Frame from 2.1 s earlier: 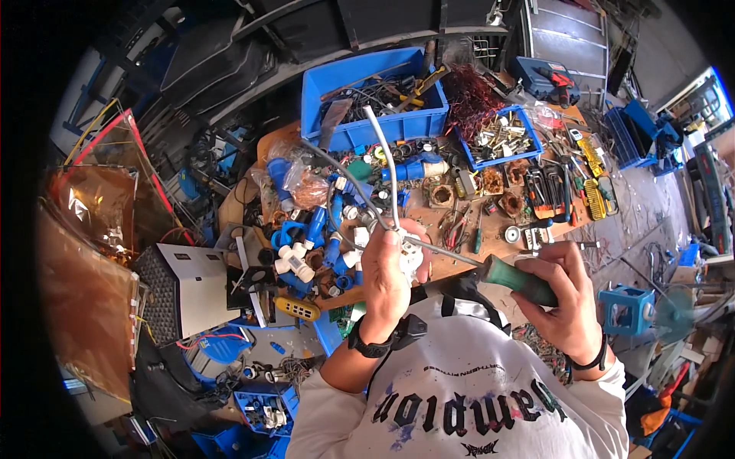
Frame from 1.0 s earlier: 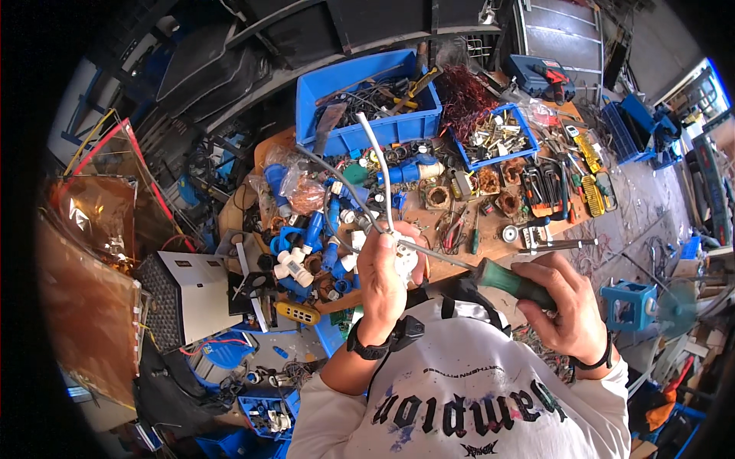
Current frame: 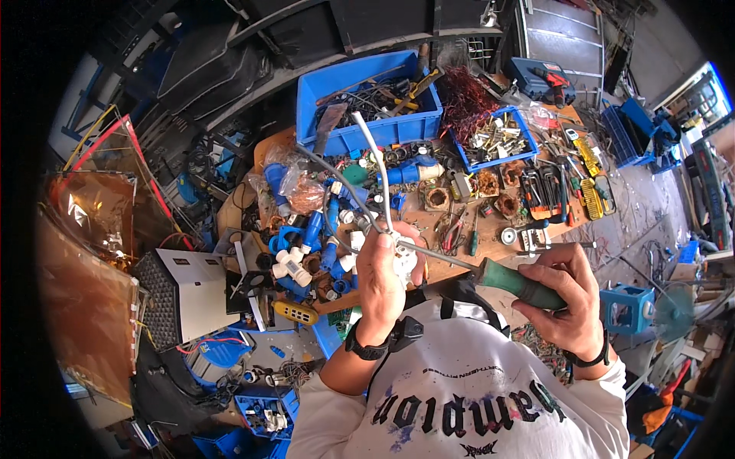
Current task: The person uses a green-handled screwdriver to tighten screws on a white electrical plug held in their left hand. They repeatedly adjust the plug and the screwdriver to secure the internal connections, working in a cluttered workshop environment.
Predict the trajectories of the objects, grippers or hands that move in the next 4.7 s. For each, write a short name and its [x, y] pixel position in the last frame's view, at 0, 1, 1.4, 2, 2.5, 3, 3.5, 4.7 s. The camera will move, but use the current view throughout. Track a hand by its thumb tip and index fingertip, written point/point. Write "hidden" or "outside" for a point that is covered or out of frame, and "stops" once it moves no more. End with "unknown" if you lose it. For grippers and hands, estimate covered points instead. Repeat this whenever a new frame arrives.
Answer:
green-handled screwdriver: [490, 273] [493, 279] [488, 280] [492, 279] [501, 270] [504, 269] [532, 235] [632, 246]
white electrical plug with wires: [402, 257] [402, 263] [400, 261] [402, 261] [397, 258] [393, 249] [405, 211] [584, 264]
left hand: [378, 232]/[412, 232] [379, 240]/[414, 240] [376, 238]/[411, 239] [380, 237]/[413, 238] [374, 237]/[409, 238] [369, 230]/[400, 229] [401, 191]/[408, 197] [571, 245]/[583, 243]
right hand: [522, 303]/[527, 265] [531, 302]/[540, 278] [520, 324]/[530, 281] [518, 329]/[548, 287] [526, 304]/[545, 276] [531, 302]/[549, 275] [556, 268]/[566, 245] [653, 259]/[648, 238]

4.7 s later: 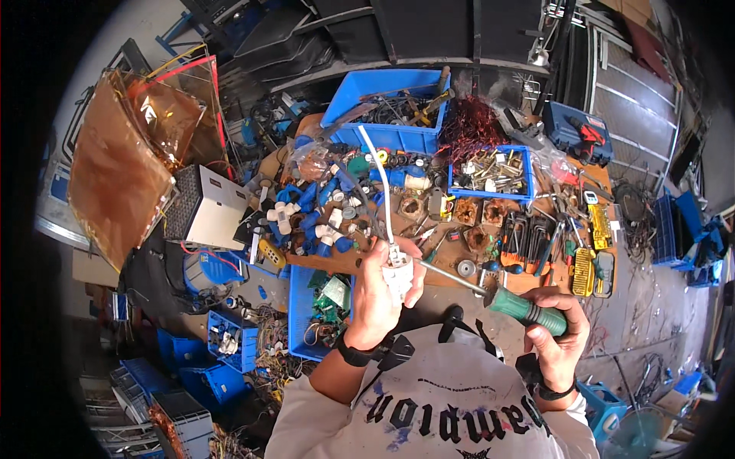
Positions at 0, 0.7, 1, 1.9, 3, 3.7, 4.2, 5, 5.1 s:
green-handled screwdriver: [501, 299] [504, 308] [492, 302] [428, 281] [264, 270] [304, 264] [278, 251] [339, 255] [352, 252]
white electrical plug with wires: [397, 273] [426, 272] [420, 267] [348, 274] [228, 288] [256, 287] [272, 250] [321, 243] [336, 246]
left hand: [375, 241]/[413, 255] [406, 248]/[437, 251] [400, 248]/[426, 247] [339, 273]/[348, 273] [222, 287]/[231, 288] [247, 282]/[258, 287] [261, 246]/[275, 247] [315, 226]/[333, 237] [325, 224]/[346, 234]
right hand: [528, 333]/[541, 304] [524, 347]/[546, 318] [516, 339]/[534, 307] [444, 295]/[440, 274] [263, 267]/[274, 266] [310, 267]/[312, 263] [288, 263]/[281, 243] [349, 285]/[372, 263] [368, 289]/[397, 266]

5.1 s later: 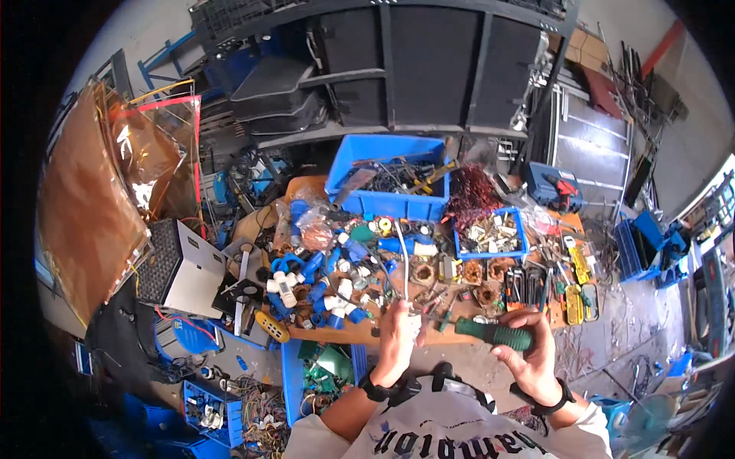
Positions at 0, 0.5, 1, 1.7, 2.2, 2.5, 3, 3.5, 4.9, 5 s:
green-handled screwdriver: [466, 326] [550, 336] [581, 341] [593, 345] [597, 345] [593, 342] [589, 347] [589, 351] [587, 345] [576, 348]
white electrical plug with wires: [412, 322] [474, 327] [507, 333] [516, 337] [527, 336] [527, 335] [531, 337] [527, 339] stops
left hand: [400, 302]/[417, 309] [459, 304]/[479, 312] [499, 307]/[511, 314] [505, 313]/[519, 319] [519, 312]/[530, 319] [519, 313]/[527, 316] [524, 316]/[530, 318] [520, 319]/[527, 321] [515, 322]/[523, 320] [512, 322]/[521, 320]
right hand: [492, 352]/[513, 328] [572, 375]/[584, 339] [590, 379]/[613, 356] [607, 385]/[633, 365] [611, 385]/[638, 360] [604, 374]/[624, 355] [605, 382]/[617, 356] [609, 393]/[615, 364] [605, 369]/[615, 335] [597, 365]/[601, 346]

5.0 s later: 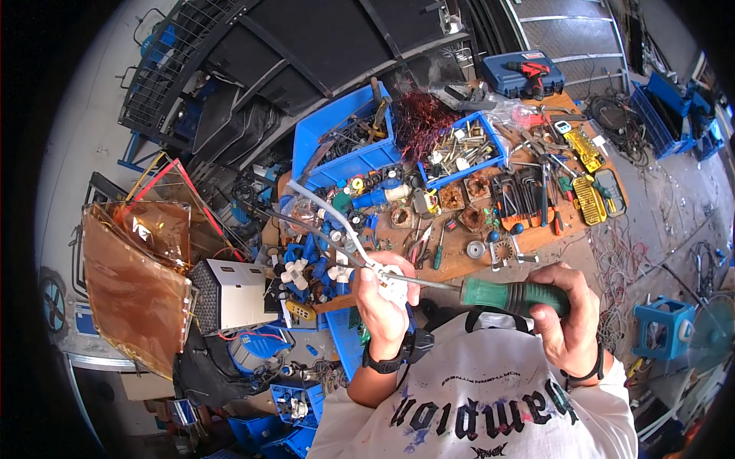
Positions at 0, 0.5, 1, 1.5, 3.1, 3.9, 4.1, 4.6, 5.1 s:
green-handled screwdriver: [477, 291] [473, 291] [478, 304] [476, 300] [473, 322] [449, 297] [394, 307] [312, 304] [284, 297]
white electrical plug with wires: [393, 285] [391, 284] [395, 289] [392, 290] [400, 294] [375, 284] [338, 286] [279, 287] [264, 282]
left hand: [357, 270]/[393, 261] [356, 269]/[392, 261] [362, 273]/[398, 266] [357, 275]/[392, 268] [367, 279]/[400, 270] [341, 270]/[375, 264] [308, 270]/[341, 264] [259, 275]/[286, 271] [248, 271]/[271, 269]
right hand: [523, 318]/[536, 283] [527, 331]/[542, 279] [529, 348]/[551, 319] [523, 332]/[538, 296] [518, 370]/[535, 356] [495, 338]/[505, 302] [438, 355]/[442, 326] [342, 336]/[322, 321] [302, 325]/[287, 310]

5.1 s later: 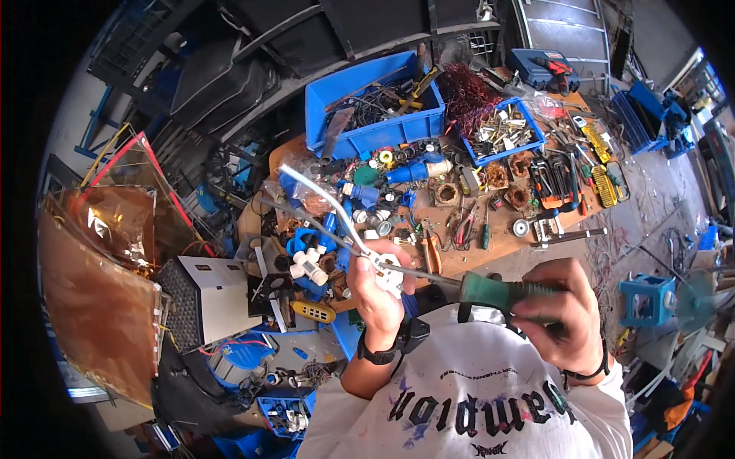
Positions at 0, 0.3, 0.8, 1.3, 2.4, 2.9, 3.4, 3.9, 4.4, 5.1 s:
green-handled screwdriver: [477, 288] [468, 292] [477, 285] [478, 291] [483, 276] [532, 263] [515, 265] [518, 286] [515, 297] [503, 300]
white electrical plug with wires: [388, 274] [385, 270] [389, 263] [387, 272] [390, 255] [448, 244] [427, 250] [443, 261] [437, 267] [428, 270]
left hand: [356, 259]/[391, 253] [353, 253]/[389, 246] [357, 249]/[393, 242] [356, 257]/[391, 249] [359, 233]/[401, 233] [436, 218]/[460, 232] [412, 225]/[437, 235] [425, 236]/[456, 246] [418, 239]/[451, 252] [413, 244]/[439, 252]
right hand: [517, 320]/[521, 302] [502, 360]/[528, 299] [519, 330]/[553, 287] [520, 333]/[549, 301] [511, 331]/[534, 274] [553, 292]/[569, 259] [531, 301]/[544, 266] [531, 319]/[542, 284] [529, 334]/[541, 299] [522, 337]/[531, 303]

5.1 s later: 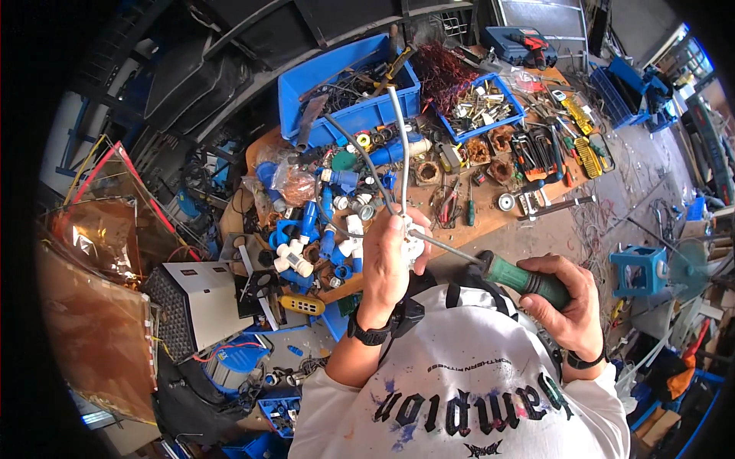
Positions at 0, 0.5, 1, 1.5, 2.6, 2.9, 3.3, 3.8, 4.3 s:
green-handled screwdriver: [496, 269] [489, 271] [486, 264] [489, 258] [445, 251] [399, 258] [385, 268] [459, 253] [566, 229]
white electrical plug with wires: [411, 242] [407, 240] [401, 236] [399, 238] [351, 246] [310, 271] [306, 291] [370, 250] [482, 209]
left hand: [393, 215]/[421, 223] [385, 216]/[413, 222] [379, 212]/[409, 217] [377, 211]/[406, 215] [327, 219]/[362, 225] [284, 248]/[319, 250] [278, 277]/[311, 272] [340, 228]/[377, 229] [463, 181]/[483, 191]
right hand: [520, 306]/[526, 270] [511, 305]/[511, 267] [516, 292]/[518, 259] [511, 288]/[518, 248] [483, 287]/[474, 241] [436, 288]/[425, 247] [430, 274]/[393, 261] [492, 288]/[478, 242] [595, 256]/[595, 220]

